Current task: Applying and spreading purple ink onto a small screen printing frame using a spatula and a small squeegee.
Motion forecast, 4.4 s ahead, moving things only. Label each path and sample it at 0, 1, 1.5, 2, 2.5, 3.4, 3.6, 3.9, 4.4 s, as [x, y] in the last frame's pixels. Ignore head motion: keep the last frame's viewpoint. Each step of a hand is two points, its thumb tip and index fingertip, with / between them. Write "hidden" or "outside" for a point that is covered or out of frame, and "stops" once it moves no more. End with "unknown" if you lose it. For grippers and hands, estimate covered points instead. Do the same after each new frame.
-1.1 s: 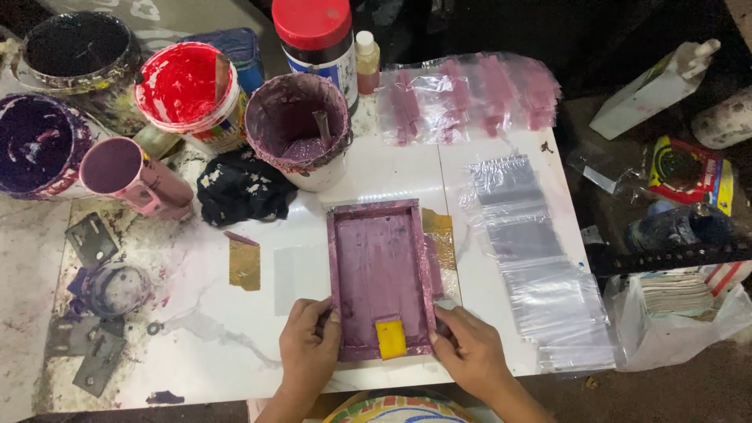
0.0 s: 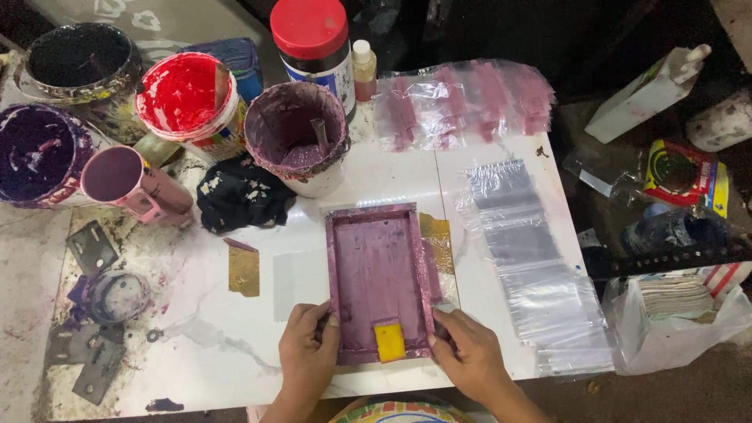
right hand: [433, 338]/[431, 311] [434, 336]/[432, 309] [436, 338]/[434, 313] [434, 338]/[436, 316] [471, 322]/[469, 299] [436, 332]/[432, 313] [435, 331]/[433, 312] [436, 329]/[438, 296] [433, 329]/[427, 306]

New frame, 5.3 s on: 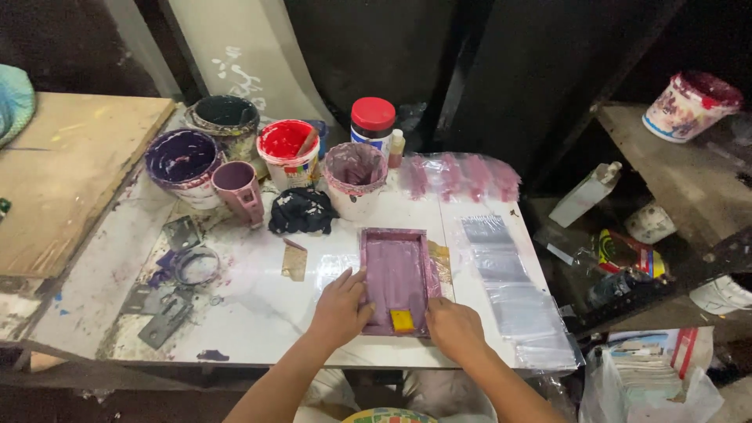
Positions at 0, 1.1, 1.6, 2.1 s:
left hand: [376, 302]/[371, 282] [377, 335]/[369, 286] [385, 332]/[368, 277] [386, 331]/[370, 271]
right hand: [431, 312]/[435, 319] [430, 312]/[437, 316] [431, 311]/[438, 314] [398, 342]/[400, 325]

